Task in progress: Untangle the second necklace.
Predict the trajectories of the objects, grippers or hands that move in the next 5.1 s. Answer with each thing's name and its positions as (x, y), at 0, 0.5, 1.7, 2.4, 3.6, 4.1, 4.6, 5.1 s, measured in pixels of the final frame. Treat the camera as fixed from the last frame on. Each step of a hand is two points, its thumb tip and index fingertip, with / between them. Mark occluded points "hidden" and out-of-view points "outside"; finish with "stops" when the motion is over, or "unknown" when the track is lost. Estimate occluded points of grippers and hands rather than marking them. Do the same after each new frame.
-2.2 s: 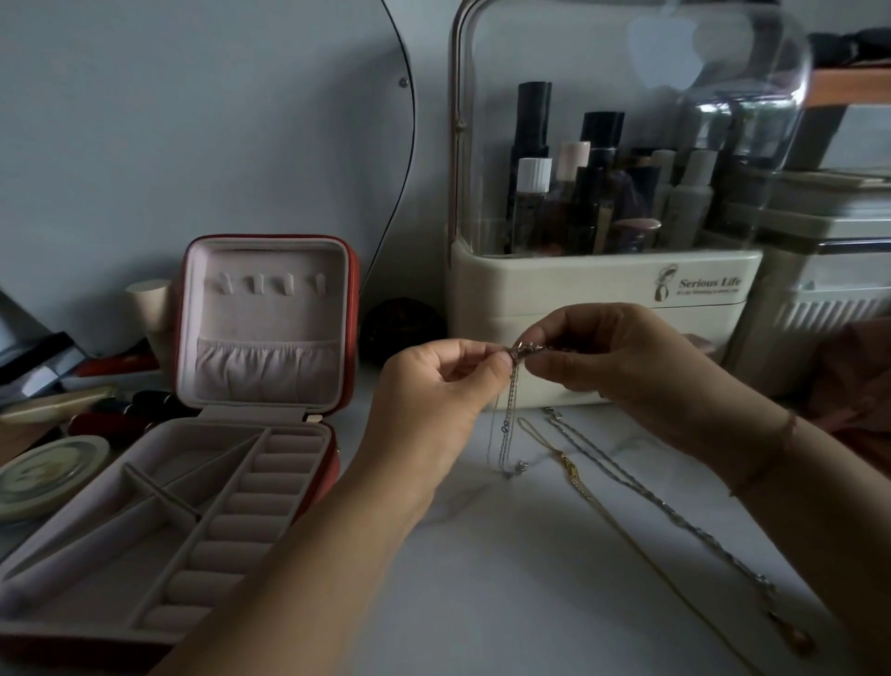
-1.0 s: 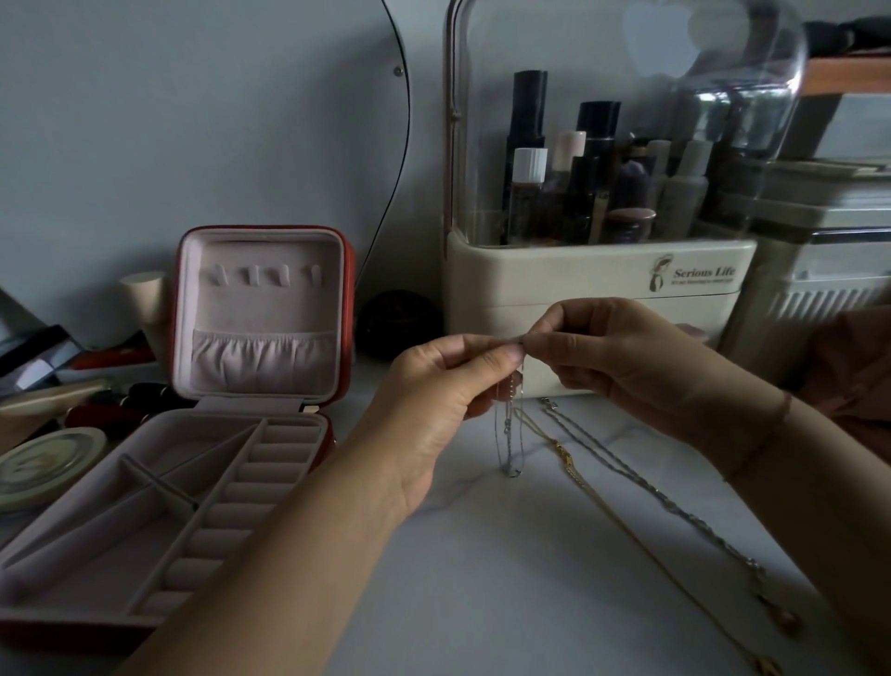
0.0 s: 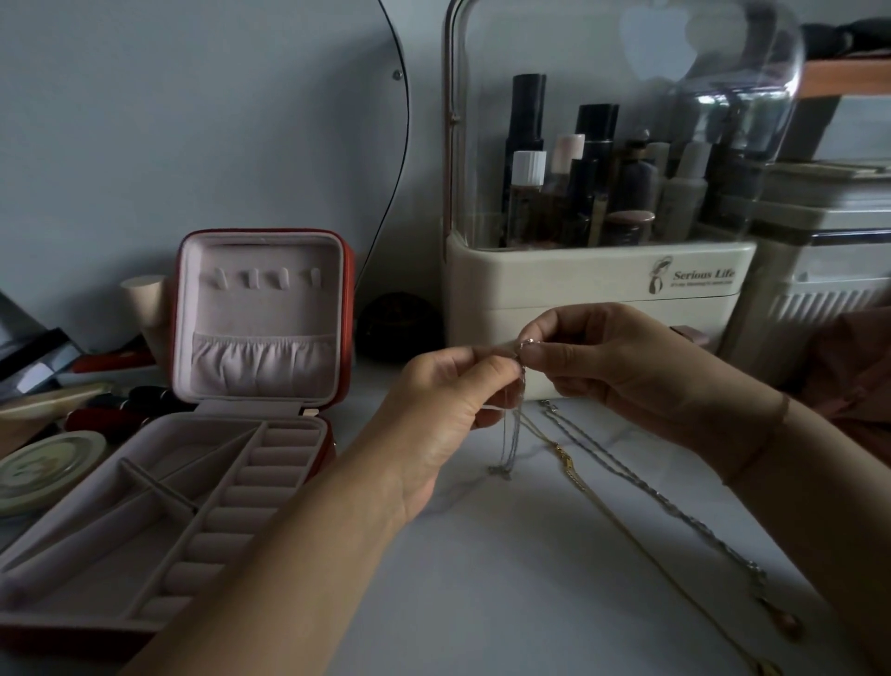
thin tangled silver necklace: (517, 397) (522, 394) (504, 403) (515, 394) (509, 314) (505, 377) (515, 389) (503, 402)
left hand: (516, 361)/(535, 368) (500, 344)/(516, 355) (519, 367)/(521, 369) (506, 351)/(514, 367) (442, 338)/(447, 345) (472, 359)/(465, 373) (501, 347)/(524, 361) (515, 357)/(528, 352)
right hand: (525, 362)/(515, 363) (535, 362)/(525, 361) (528, 376)/(514, 371) (517, 382)/(511, 385) (587, 283)/(590, 285) (534, 327)/(522, 341) (523, 353)/(500, 346) (523, 344)/(515, 349)

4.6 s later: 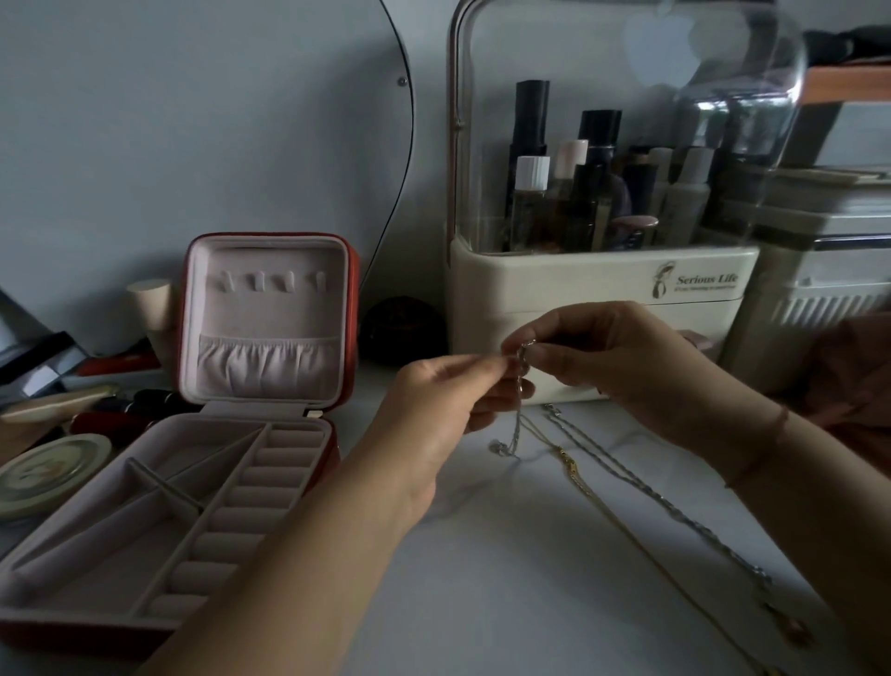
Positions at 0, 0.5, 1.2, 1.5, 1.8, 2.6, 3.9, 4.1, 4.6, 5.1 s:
thin tangled silver necklace: (519, 393) (508, 406) (524, 418) (527, 418) (513, 394) (515, 396) (533, 348) (538, 311) (522, 368) (513, 404)
left hand: (506, 351)/(528, 365) (520, 361)/(533, 356) (528, 382)/(538, 382) (530, 379)/(541, 382) (515, 354)/(522, 348) (514, 346)/(538, 368) (477, 325)/(478, 347) (456, 318)/(449, 346) (461, 318)/(462, 354) (499, 330)/(516, 354)
right hand: (528, 357)/(505, 350) (528, 348)/(520, 353) (530, 355)/(517, 362) (528, 356)/(519, 362) (531, 370)/(516, 365) (530, 368)/(520, 366) (575, 308)/(578, 310) (583, 305)/(606, 314) (560, 327)/(557, 325) (526, 360)/(497, 360)

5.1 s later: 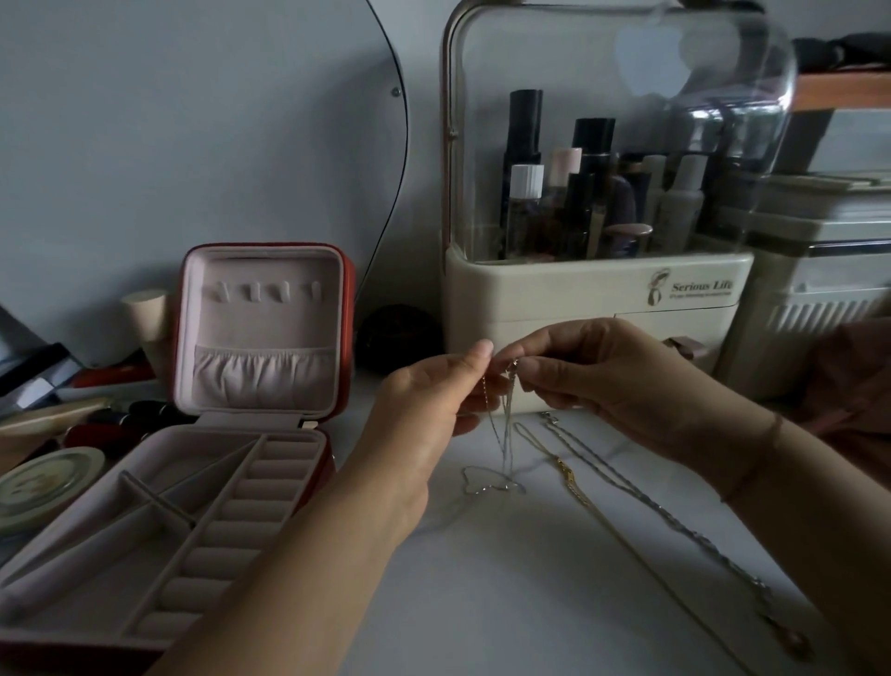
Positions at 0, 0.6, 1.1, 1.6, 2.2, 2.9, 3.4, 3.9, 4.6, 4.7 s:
left hand: (493, 340)/(511, 363) (493, 369)/(490, 394) (509, 364)/(518, 358) (518, 366)/(523, 361) (518, 366)/(521, 378) (506, 367)/(526, 384) (514, 371)/(529, 378) (499, 362)/(511, 368) (518, 374)/(523, 378) (517, 373)/(520, 388)
right hand: (521, 369)/(492, 369) (527, 359)/(508, 355) (525, 356)/(504, 354) (521, 356)/(499, 353) (524, 359)/(516, 363) (522, 370)/(510, 373) (526, 373)/(514, 377) (531, 366)/(526, 371) (521, 362)/(519, 380) (519, 361)/(517, 377)

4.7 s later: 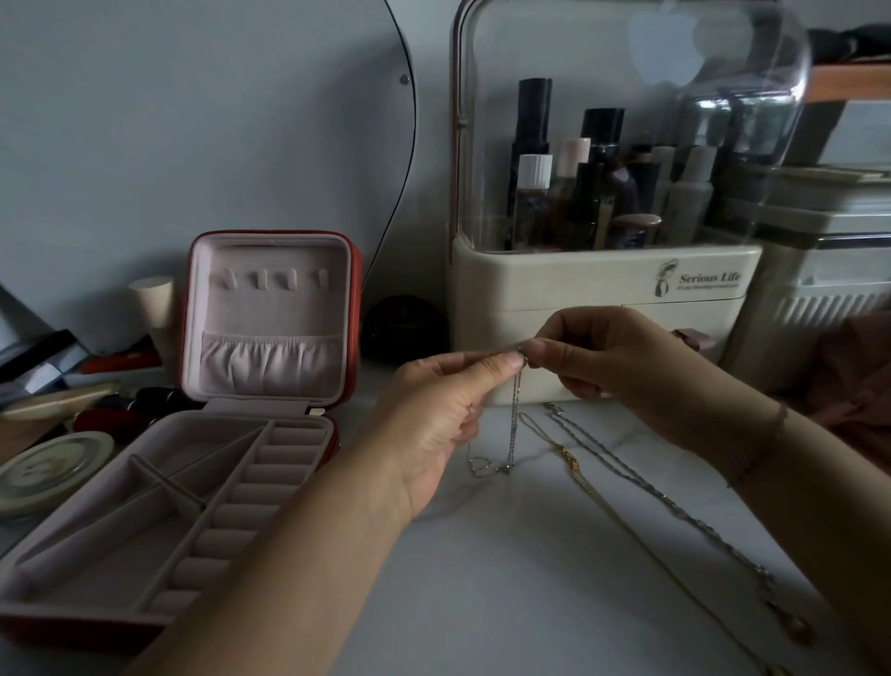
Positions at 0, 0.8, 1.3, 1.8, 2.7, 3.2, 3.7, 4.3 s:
thin tangled silver necklace: (514, 411) (519, 405) (512, 401) (510, 404) (524, 403) (538, 397) (548, 385) (533, 363)
left hand: (525, 362)/(528, 376) (532, 351)/(536, 341) (513, 354)/(519, 364) (515, 358)/(530, 360) (517, 354)/(526, 363) (509, 349)/(516, 367) (508, 338)/(500, 358) (440, 344)/(449, 356)
right hand: (527, 349)/(524, 366) (537, 340)/(531, 356) (529, 358)/(524, 361) (529, 365)/(519, 366) (530, 366)/(527, 373) (550, 343)/(548, 346) (553, 324)/(567, 333) (573, 300)/(563, 315)

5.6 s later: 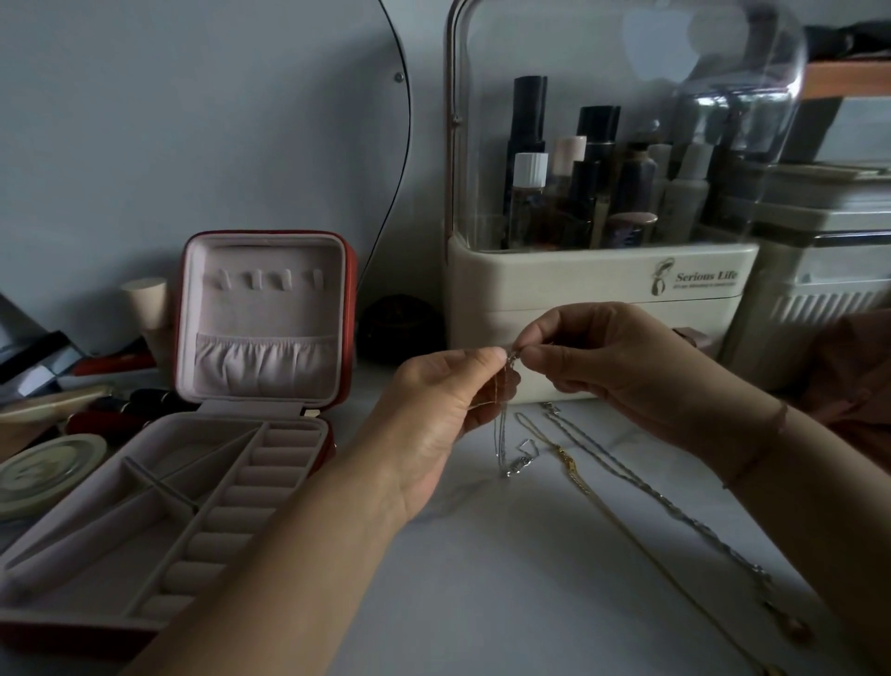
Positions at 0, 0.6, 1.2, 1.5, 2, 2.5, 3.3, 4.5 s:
thin tangled silver necklace: (503, 411) (505, 413) (506, 413) (512, 410) (516, 418) (523, 416) (522, 407) (513, 407)
left hand: (505, 351)/(521, 364) (501, 354)/(519, 363) (513, 344)/(523, 363) (518, 342)/(524, 357) (521, 350)/(539, 368) (526, 346)/(535, 370) (508, 347)/(510, 360) (506, 373)/(498, 354)
right hand: (526, 364)/(514, 362) (530, 365)/(512, 363) (528, 373)/(508, 369) (524, 367)/(510, 371) (514, 371)/(511, 375) (529, 365)/(523, 365) (530, 378)/(518, 365) (535, 347)/(534, 350)

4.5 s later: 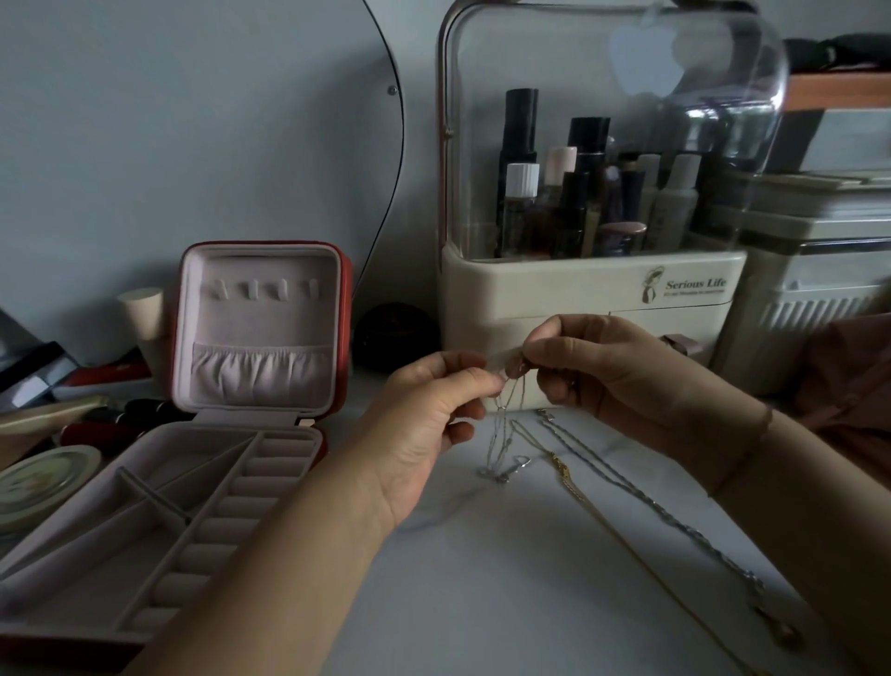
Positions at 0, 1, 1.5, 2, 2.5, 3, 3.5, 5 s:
thin tangled silver necklace: (507, 415) (508, 415) (508, 370) (504, 385) (516, 416) (501, 420) (498, 420) (527, 338)
left hand: (500, 381)/(492, 362) (487, 368)/(493, 351) (482, 375)/(477, 371) (491, 364)/(485, 403) (496, 346)/(511, 378) (505, 362)/(519, 363) (500, 370)/(505, 378) (415, 359)/(420, 355)
right hand: (528, 355)/(527, 358) (522, 352)/(517, 362) (553, 319)/(553, 328) (549, 318)/(545, 325) (522, 354)/(509, 361) (518, 364)/(506, 365) (513, 363)/(504, 356) (582, 287)/(574, 295)

